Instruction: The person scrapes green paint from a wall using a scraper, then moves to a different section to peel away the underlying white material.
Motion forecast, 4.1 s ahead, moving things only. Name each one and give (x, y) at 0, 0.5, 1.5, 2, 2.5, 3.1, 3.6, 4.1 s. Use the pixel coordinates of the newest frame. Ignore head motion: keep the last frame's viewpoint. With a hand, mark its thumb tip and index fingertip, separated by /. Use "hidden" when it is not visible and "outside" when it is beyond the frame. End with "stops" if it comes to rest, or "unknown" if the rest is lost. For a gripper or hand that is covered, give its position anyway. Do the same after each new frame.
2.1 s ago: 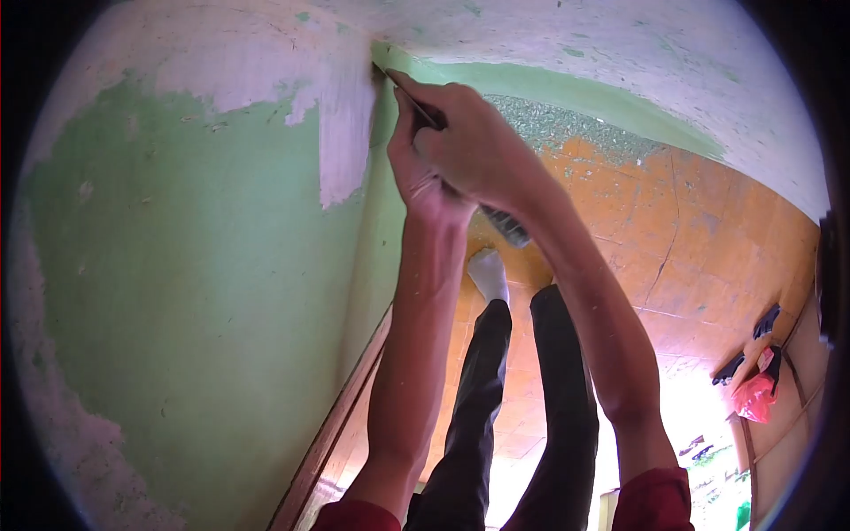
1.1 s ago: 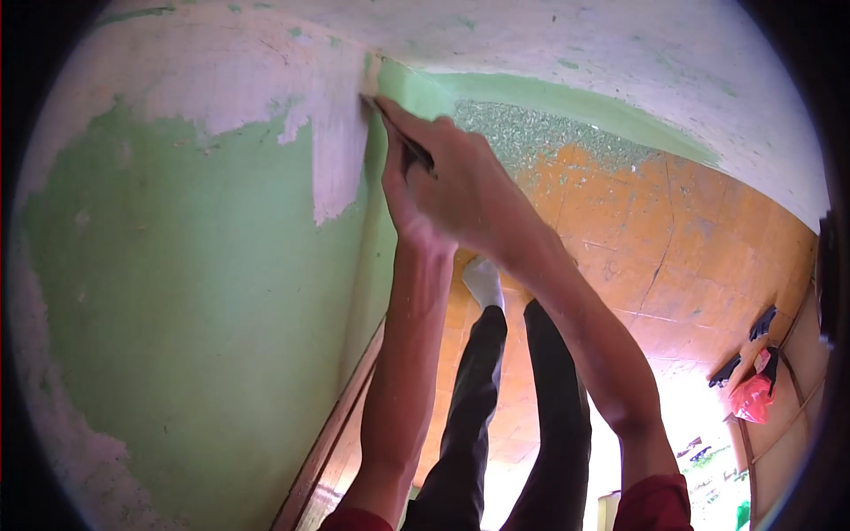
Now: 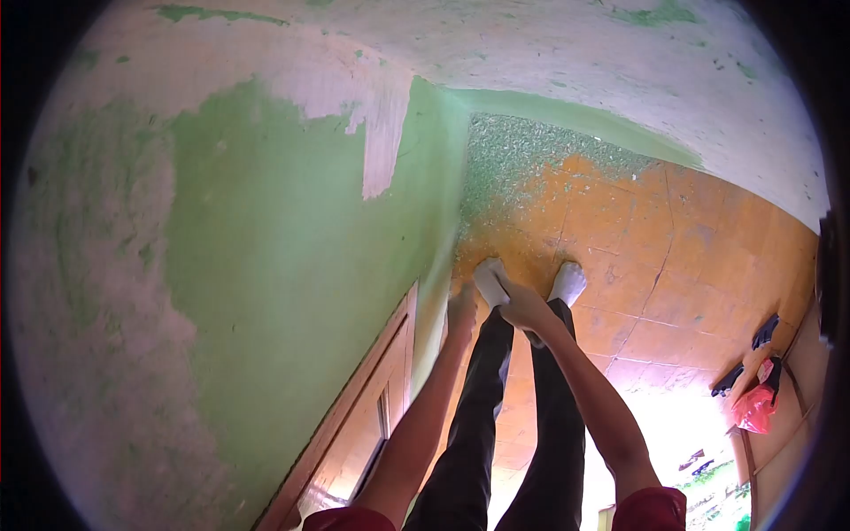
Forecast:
metal paint scraper with dark handle: (515, 305) (506, 278) (449, 247) (441, 251) (425, 247) (429, 239) (436, 222) (445, 176)
small gray sanding stick: hidden hidden (400, 225) (399, 262) (392, 276) (397, 266) (401, 241) (408, 180)
left hand: (470, 275)/(474, 294) (478, 246)/(502, 255) (397, 211)/(421, 197) (397, 235)/(421, 213) (408, 237)/(403, 209) (415, 215)/(413, 194) (418, 195)/(423, 179) (422, 161)/(431, 152)
right hand: (506, 299)/(494, 266) (495, 286)/(488, 243) (450, 254)/(423, 206) (432, 255)/(408, 211) (411, 244)/(405, 199) (411, 228)/(409, 190) (418, 212)/(413, 186) (423, 185)/(420, 172)

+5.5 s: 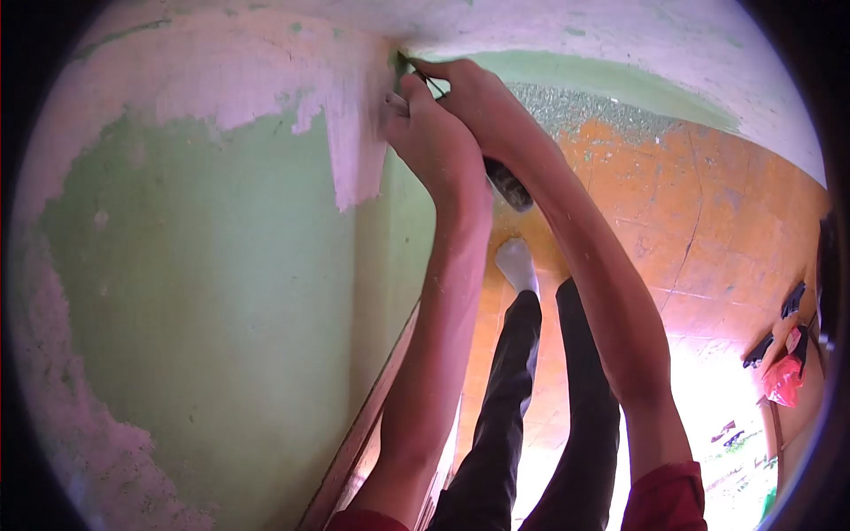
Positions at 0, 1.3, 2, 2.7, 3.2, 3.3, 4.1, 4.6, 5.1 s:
metal paint scraper with dark handle: (440, 92) (475, 135) (480, 131) (665, 361) (712, 459) (727, 459) hidden (433, 132) (435, 139)
small gray sanding stick: (397, 104) (425, 119) (435, 123) hidden hidden hidden hidden hidden (420, 175)
left hand: (402, 86)/(433, 80) (444, 96)/(457, 100) (445, 85)/(469, 102) (481, 373)/(482, 371) (492, 494)/(498, 489) (496, 498)/(500, 492) (560, 476)/(570, 462) (425, 226)/(436, 171) (407, 151)/(385, 136)
right hand: (417, 113)/(410, 78) (462, 156)/(440, 115) (471, 141)/(448, 96) (656, 374)/(666, 354) (708, 470)/(713, 449) (721, 474)/(729, 448) unknown

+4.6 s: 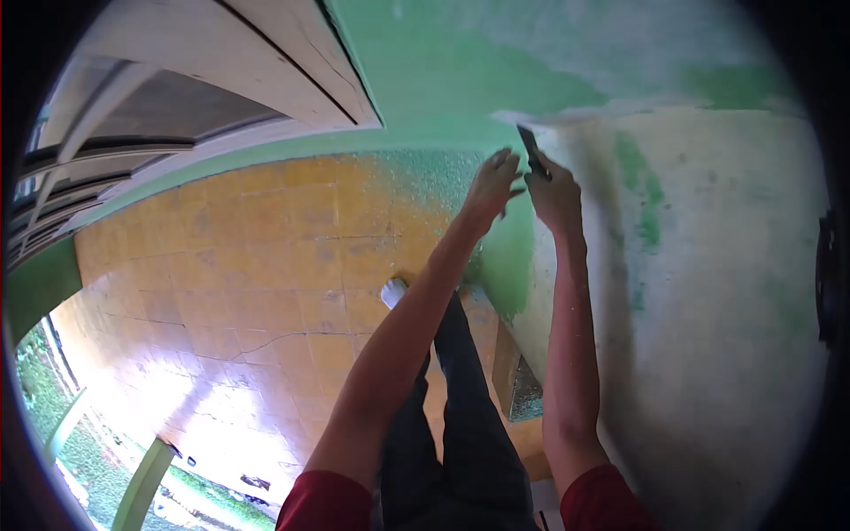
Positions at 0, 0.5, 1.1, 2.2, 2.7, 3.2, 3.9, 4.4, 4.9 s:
metal paint scraper with dark handle: (535, 159) (525, 156) (519, 159) (503, 156) (527, 156) (518, 156) (495, 154) (522, 154) (548, 157)
small gray sanding stick: hidden (499, 142) (491, 144) (479, 139) (500, 138) (489, 138) (473, 141) (498, 137) (526, 138)
left hand: (514, 155)/(512, 154) (516, 141)/(521, 132) (514, 142)/(518, 132) (504, 137)/(510, 128) (521, 143)/(527, 130) (512, 139)/(519, 125) (500, 141)/(507, 135) (518, 148)/(523, 141) (543, 151)/(549, 141)
right hand: (533, 174)/(539, 148) (521, 163)/(523, 144) (520, 167)/(519, 153) (509, 162)/(505, 153) (524, 165)/(522, 147) (521, 168)/(522, 146) (501, 165)/(502, 152) (520, 165)/(520, 149) (538, 170)/(539, 157)

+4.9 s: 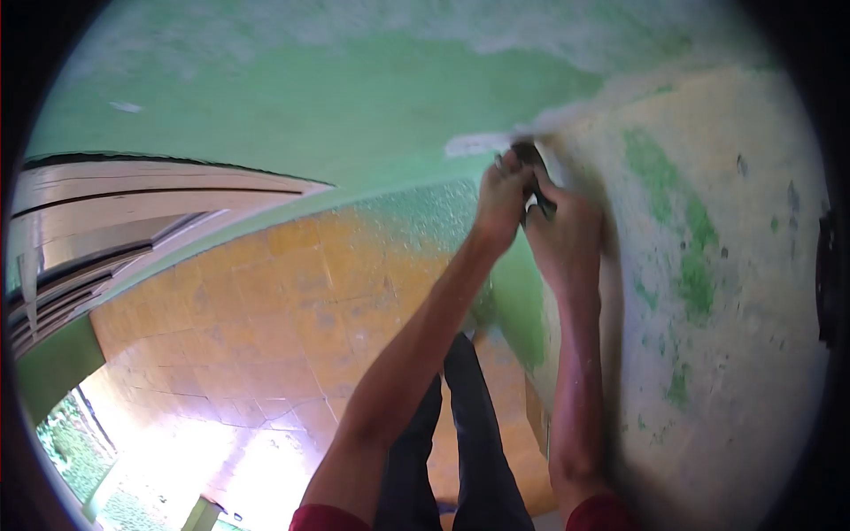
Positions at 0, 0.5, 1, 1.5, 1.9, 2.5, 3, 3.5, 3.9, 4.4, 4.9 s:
metal paint scraper with dark handle: (535, 183) (558, 381) (551, 478) (565, 516) (544, 529) outside (414, 284) (434, 195) (423, 203) (439, 198) (434, 218)
small gray sanding stick: (502, 165) hidden hidden hidden hidden hidden (182, 348) (218, 257) (218, 248) stops
left hand: (528, 176)/(534, 161) (362, 361)/(364, 346) outside (342, 530)/(342, 527) (250, 511)/(260, 511) (135, 410)/(144, 408) (202, 333)/(215, 312) (234, 245)/(253, 214) (235, 231)/(254, 212) (237, 234)/(258, 220) (231, 233)/(261, 223)
right hand: (525, 205)/(525, 185) (469, 372)/(475, 373) (547, 472)/(545, 469) (557, 520)/(560, 519) (547, 515)/(542, 520) outside/(362, 528) (408, 284)/(430, 252) (422, 204)/(451, 172) (427, 201)/(464, 169) (433, 206)/(458, 176) (444, 207)/(473, 186)

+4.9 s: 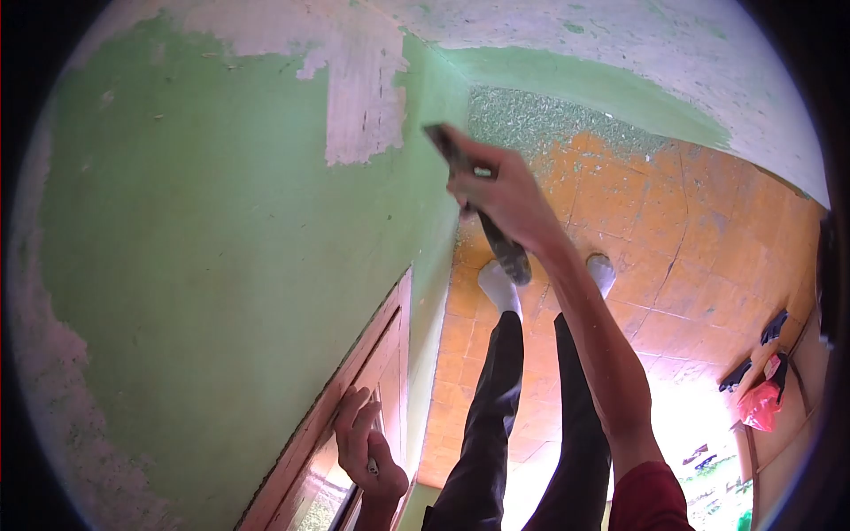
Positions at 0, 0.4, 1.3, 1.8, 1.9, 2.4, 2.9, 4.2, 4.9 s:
metal paint scraper with dark handle: (473, 189) (448, 206) (459, 163) (447, 129) (445, 205) (438, 198) (460, 191) (450, 85) (455, 106)
small gray sanding stick: (375, 449) (373, 446) (374, 437) (376, 429) (374, 430) (371, 448) (388, 454) (396, 448) (403, 443)
left hand: (369, 433)/(376, 403) (369, 434)/(377, 406) (370, 425)/(376, 398) (370, 420)/(382, 394) (370, 421)/(379, 394) (369, 422)/(378, 396) (394, 425)/(402, 406) (409, 422)/(415, 407) (417, 420)/(422, 405)
right hand: (458, 174)/(445, 118) (433, 194)/(419, 126) (455, 148)/(412, 84) (449, 148)/(409, 77) (441, 182)/(401, 110) (433, 196)/(394, 116) (454, 197)/(422, 148) (451, 106)/(419, 56) (457, 120)/(439, 67)

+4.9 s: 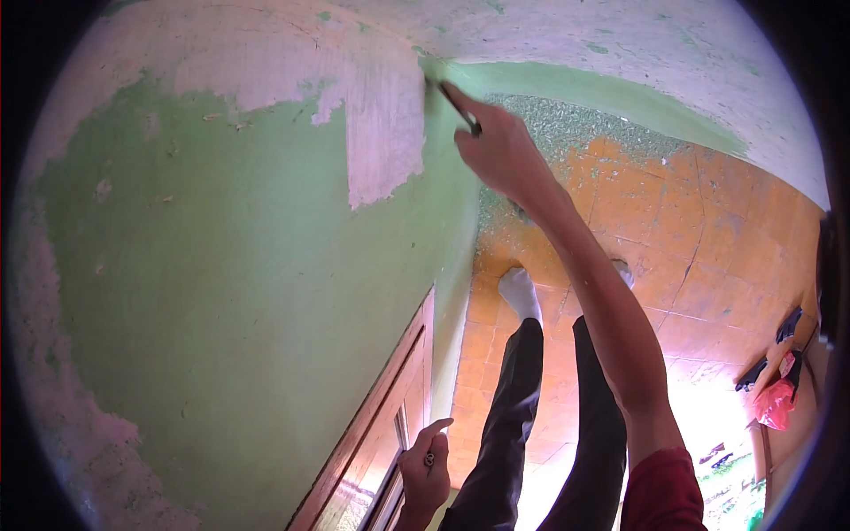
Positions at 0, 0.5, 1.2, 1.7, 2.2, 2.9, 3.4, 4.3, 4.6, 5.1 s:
metal paint scraper with dark handle: (474, 127) (503, 159) (490, 141) (477, 140) (479, 137) (509, 331) (409, 267) (407, 299) (408, 317) (415, 331)
small gray sanding stick: (429, 458) (440, 462) (426, 436) (416, 220) (427, 261) (515, 318) (456, 119) (400, 123) (420, 134) (356, 140)
left hand: (442, 437)/(447, 422) (453, 438)/(462, 426) (437, 417)/(441, 402) (429, 221)/(447, 212) (440, 259)/(460, 254) (520, 312)/(532, 328) (446, 258)/(449, 253) (436, 296)/(442, 286) (436, 314)/(439, 303) (445, 328)/(447, 315)
right hand: (477, 143)/(455, 86) (485, 169)/(475, 118) (493, 147)/(454, 85) (478, 146)/(441, 74) (460, 146)/(465, 90) (530, 352)/(526, 335) (459, 140)/(464, 121) (409, 150)/(410, 120) (420, 153)/(422, 131) (392, 165)/(389, 134)

